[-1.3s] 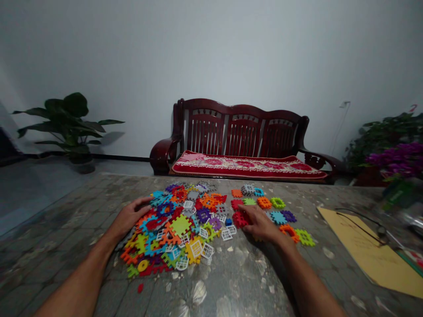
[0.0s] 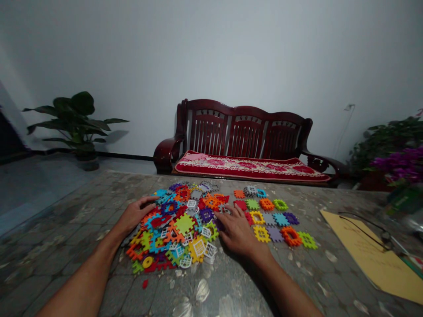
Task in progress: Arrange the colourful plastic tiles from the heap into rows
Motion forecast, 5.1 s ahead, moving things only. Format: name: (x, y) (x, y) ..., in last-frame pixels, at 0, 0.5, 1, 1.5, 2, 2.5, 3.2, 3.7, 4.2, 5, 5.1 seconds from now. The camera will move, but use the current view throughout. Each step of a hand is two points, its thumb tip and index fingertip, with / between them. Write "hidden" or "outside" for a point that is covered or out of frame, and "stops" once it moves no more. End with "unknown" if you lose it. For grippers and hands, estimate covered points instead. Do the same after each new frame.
light purple plastic tile: (217, 224) (220, 223) (223, 222) (220, 227) (218, 237) hidden hidden (227, 246) stops
dark purple plastic tile: (206, 215) (206, 215) (206, 215) (206, 215) (206, 215) (204, 215) (203, 214) (208, 226) stops
right hand: (222, 232)/(212, 215) (225, 227)/(215, 211) (231, 223)/(221, 210) (229, 225)/(219, 213) (228, 228)/(217, 224) (206, 224)/(201, 211) (208, 215)/(204, 215) (219, 216)/(213, 213) (225, 234)/(205, 216) (212, 237)/(209, 213) (213, 236)/(209, 212)

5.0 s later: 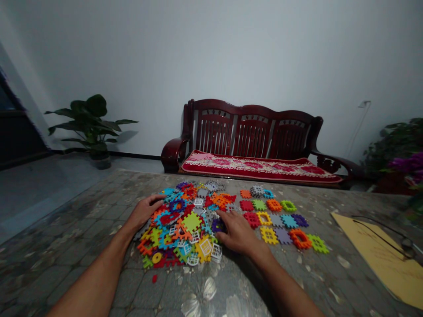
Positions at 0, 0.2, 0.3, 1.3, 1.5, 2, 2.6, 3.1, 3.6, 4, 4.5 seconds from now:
dark purple plastic tile: (218, 226) (218, 225) (224, 217) (289, 218) (302, 218) (302, 219) (303, 217) (304, 220) stops
right hand: (219, 236)/(215, 212) (220, 235)/(216, 211) (225, 229)/(219, 206) unknown

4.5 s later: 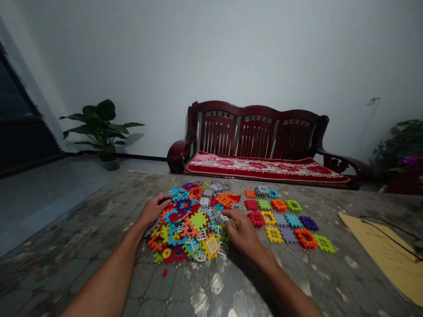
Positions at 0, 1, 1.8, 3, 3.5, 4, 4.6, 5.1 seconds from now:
lime green plastic tile: (224, 231) (224, 225) (226, 230) (233, 221) (295, 200) (296, 202) stops
right hand: (228, 225)/(220, 213) (229, 234)/(223, 212) (230, 229)/(221, 217) (236, 232)/(226, 207) (297, 208)/(288, 193) (300, 211)/(289, 196) (299, 212)/(285, 196) (297, 212)/(286, 199)

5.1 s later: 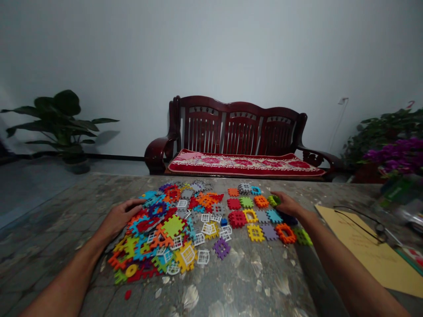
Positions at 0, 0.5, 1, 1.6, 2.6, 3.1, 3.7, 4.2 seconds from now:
orange plastic tile: (206, 201) (206, 201) (203, 200) (203, 205) (198, 215) (197, 217) stops
right hand: (278, 208)/(268, 195) (242, 201)/(235, 192) (206, 208)/(203, 202) (207, 202)/(200, 200) (207, 222)/(195, 208) (204, 218)/(196, 209) (208, 212)/(200, 208) (204, 230)/(192, 215)

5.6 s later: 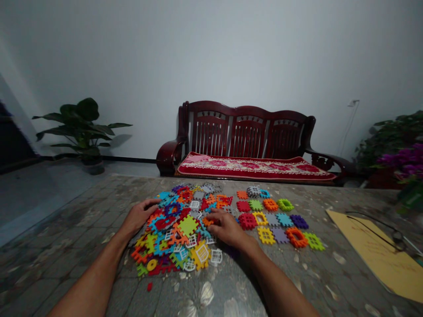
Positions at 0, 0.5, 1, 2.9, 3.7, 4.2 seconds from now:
orange plastic tile: (210, 221) (213, 217) (216, 221) (219, 235) stops
left hand: (160, 205)/(161, 203) (161, 204)/(161, 203) (161, 204)/(161, 203) (192, 181)/(194, 191) (158, 191)/(160, 191) (151, 203)/(152, 201)
right hand: (210, 229)/(202, 224) (219, 221)/(213, 205) (220, 217)/(209, 211) (210, 180)/(205, 189) unknown

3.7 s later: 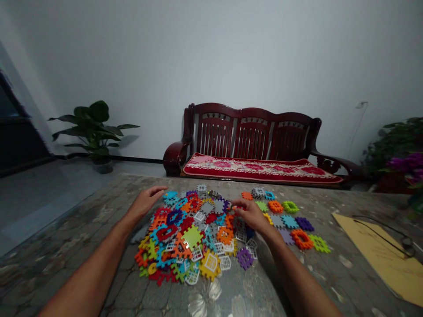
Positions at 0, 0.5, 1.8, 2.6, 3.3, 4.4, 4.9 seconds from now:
grey plastic tile: (239, 224) (239, 223) (279, 201) (276, 203) (273, 204) (278, 207) (278, 207)
left hand: (168, 190)/(169, 191) (161, 201)/(161, 200) (160, 201)/(161, 201) (159, 203)/(161, 201) (160, 203)/(162, 201) (157, 203)/(160, 201) (156, 202)/(159, 201)

